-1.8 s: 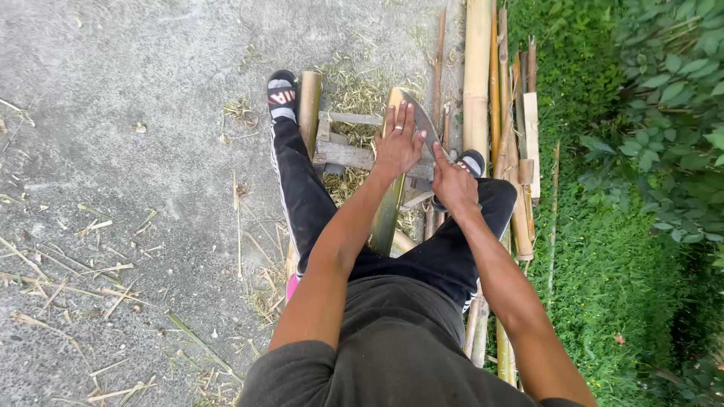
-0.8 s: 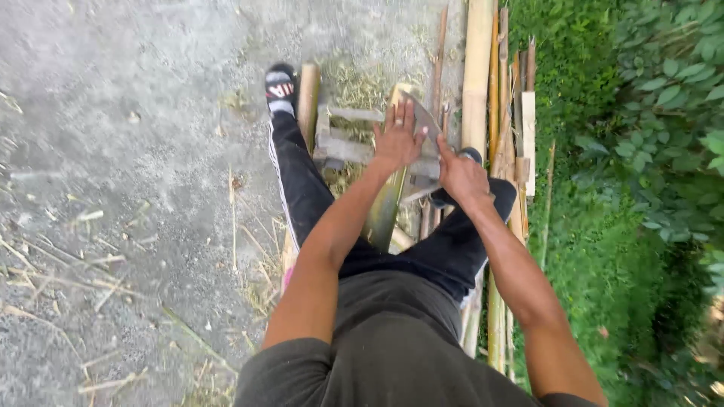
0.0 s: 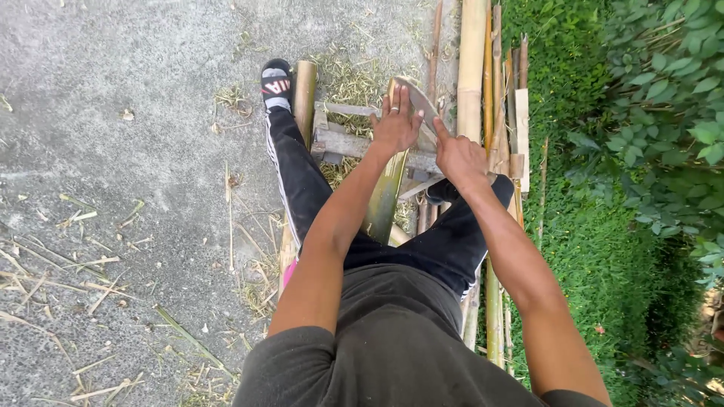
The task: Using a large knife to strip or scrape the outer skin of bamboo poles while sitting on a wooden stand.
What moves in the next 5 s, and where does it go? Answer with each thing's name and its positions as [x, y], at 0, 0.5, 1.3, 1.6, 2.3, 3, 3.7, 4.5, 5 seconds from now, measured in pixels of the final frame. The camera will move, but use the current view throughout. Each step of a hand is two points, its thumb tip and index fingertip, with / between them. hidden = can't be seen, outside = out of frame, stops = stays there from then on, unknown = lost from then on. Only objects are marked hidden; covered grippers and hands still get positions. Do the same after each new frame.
large knife with wooden handle: [432, 119] [439, 125] [440, 123] [446, 115] [448, 131] [443, 137] [439, 131] [430, 143] [427, 139]
short, partly peeled green bamboo section: [389, 167] [395, 163] [403, 162] [403, 158] [402, 163] [405, 164] [401, 166] [397, 168] [394, 167]
left hand: [421, 112]/[403, 85] [422, 126]/[410, 95] [429, 115]/[418, 86] [430, 117]/[419, 89] [427, 126]/[420, 95] [429, 136]/[424, 104] [430, 123]/[424, 93] [421, 138]/[416, 107] [415, 139]/[412, 108]
right hand: [438, 142]/[435, 120] [445, 151]/[444, 128] [441, 145]/[445, 122] [447, 137]/[451, 116] [449, 154]/[451, 131] [444, 160]/[448, 137] [437, 152]/[442, 132] [430, 165]/[434, 147] [428, 163]/[432, 146]

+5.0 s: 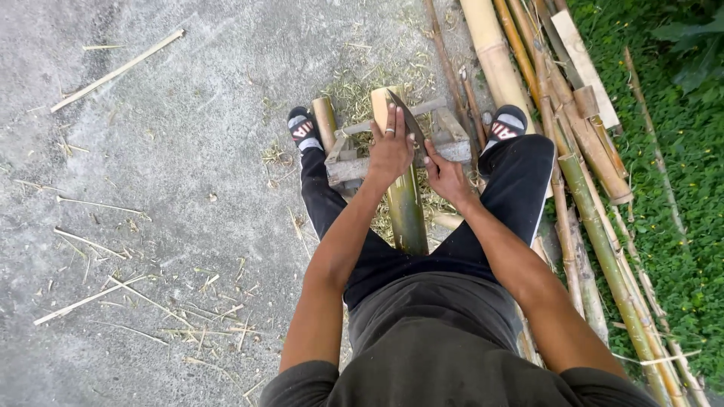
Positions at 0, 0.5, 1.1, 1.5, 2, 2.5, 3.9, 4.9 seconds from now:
left hand: [410, 139]/[396, 112] [411, 128]/[397, 104] [412, 123]/[398, 98] [409, 136]/[394, 108] [413, 123]/[400, 98] [407, 130]/[394, 102] stops
right hand: [428, 159]/[427, 139] [424, 150]/[425, 127] [421, 150]/[422, 131] [419, 157]/[422, 141] [420, 153]/[422, 135] [416, 160]/[418, 142] [417, 161]/[418, 143] [413, 165]/[415, 148]

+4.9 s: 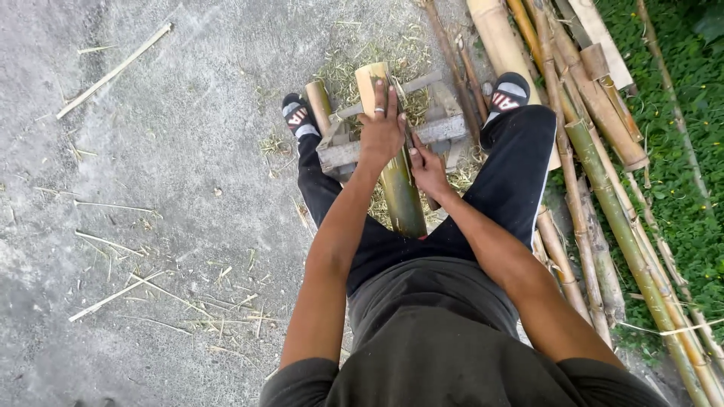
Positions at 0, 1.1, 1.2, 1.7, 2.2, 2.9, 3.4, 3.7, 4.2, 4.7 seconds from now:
large knife with wooden handle: [409, 130] [413, 124] [414, 124] [412, 119] [411, 118] [409, 113] [418, 125] stops
left hand: [403, 114]/[391, 87] [406, 100]/[394, 71] [404, 107]/[392, 78] [402, 98]/[391, 68] [402, 97]/[393, 68] [402, 100]/[391, 70] [409, 109]/[394, 83] [407, 104]/[393, 77] stops
right hand: [411, 151]/[412, 133] [415, 142]/[416, 124] [416, 144]/[417, 127] [413, 135]/[411, 120] [413, 139]/[414, 120] [411, 127]/[409, 113] [422, 144]/[424, 125] [420, 142]/[420, 123] [417, 138]/[419, 118] [421, 143]/[422, 124]

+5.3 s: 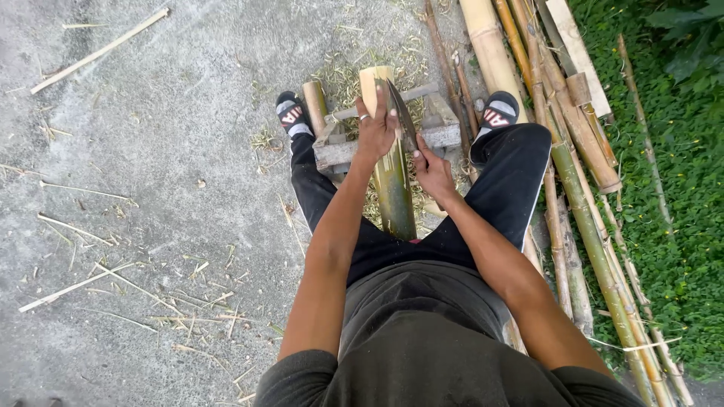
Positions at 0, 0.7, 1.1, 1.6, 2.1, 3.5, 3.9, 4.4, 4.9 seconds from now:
large knife with wooden handle: [411, 130] [409, 118] [414, 122] [413, 115] [414, 132] [410, 98] [411, 109] [411, 118] [411, 102]
short, partly peeled green bamboo section: [390, 155] [391, 155] [395, 150] [393, 148] [395, 152] [397, 152] [394, 150] [404, 161] [397, 140]
left hand: [395, 113]/[384, 89] [403, 105]/[391, 80] [402, 112]/[384, 86] [403, 104]/[386, 81] [409, 107]/[394, 83] [407, 85]/[379, 74] [410, 91]/[378, 82] [407, 84]/[376, 73] [410, 88]/[379, 74]
right hand: [416, 153]/[419, 133] [413, 135]/[415, 118] [421, 145]/[420, 121] [421, 138]/[419, 114] [423, 152]/[419, 129] [419, 122]/[417, 99] [420, 138]/[420, 113] [419, 147]/[419, 119] [420, 132]/[420, 106]

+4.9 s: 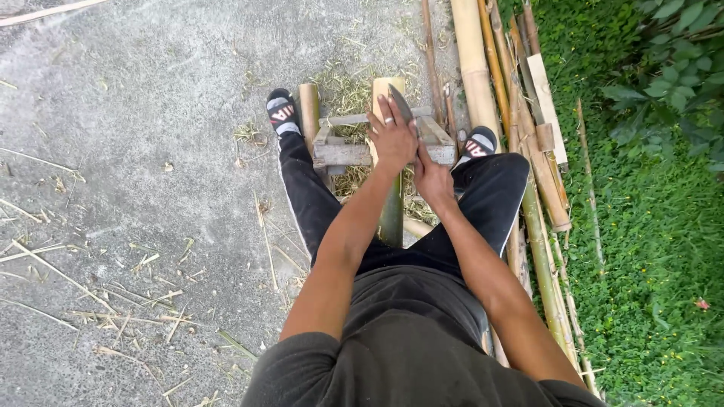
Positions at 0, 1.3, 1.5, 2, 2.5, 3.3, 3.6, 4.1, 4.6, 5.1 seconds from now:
large knife with wooden handle: [413, 132] [527, 163] [558, 165] [537, 173] [529, 166] [530, 167] [532, 167] [539, 166] [534, 166] [531, 160]
short, partly peeled green bamboo section: [389, 164] [405, 199] [412, 207] [409, 204] [403, 189] [398, 186] [398, 187] [422, 302] stops
left hand: [411, 120]/[385, 100] [416, 214]/[380, 187] [417, 219]/[380, 190] [418, 218]/[372, 192] [414, 225]/[375, 196] [409, 221]/[368, 199] [410, 219]/[372, 196] [382, 230]/[362, 195] outside outside
right hand: [416, 160]/[419, 138] [510, 189]/[527, 161] [544, 190]/[552, 174] [514, 191]/[523, 193] [509, 183]/[514, 187] [510, 179]/[513, 186] [512, 180]/[515, 186] [517, 180]/[521, 185] [513, 174]/[517, 180] [510, 170]/[514, 174]

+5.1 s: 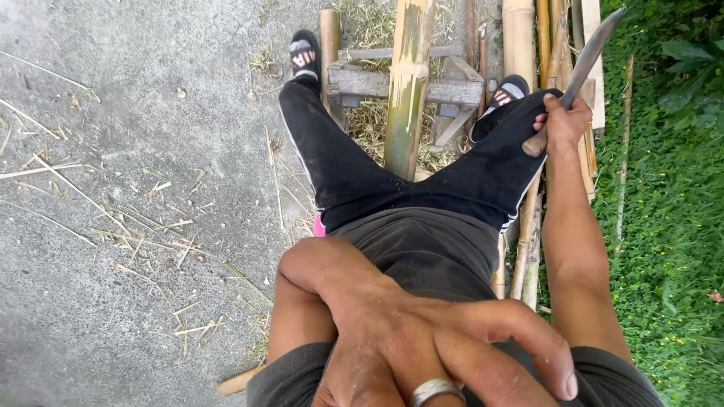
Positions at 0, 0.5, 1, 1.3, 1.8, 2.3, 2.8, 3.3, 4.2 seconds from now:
large knife with wooden handle: [576, 81] [477, 74] [454, 70] [457, 71] [455, 76] [455, 71] [455, 69] [455, 84] [451, 85]
short, partly peeled green bamboo section: [407, 86] [407, 86] [450, 50] [460, 54] [475, 52] [485, 47] [482, 54] [471, 74] [495, 54]
left hand: [387, 278]/[503, 355] [416, 71]/[412, 56] [451, 42]/[428, 14] [449, 40]/[410, 23] [452, 41]/[410, 24] [456, 39]/[411, 26] [458, 39]/[408, 32] [454, 51]/[413, 25] [457, 48]/[412, 30]
right hand: [549, 94]/[554, 100] [478, 102]/[489, 91] [459, 90]/[467, 96] [461, 94]/[461, 105] [459, 97]/[455, 106] [457, 93]/[451, 108] [457, 91]/[450, 106] [460, 107]/[455, 121] [453, 104]/[446, 118]

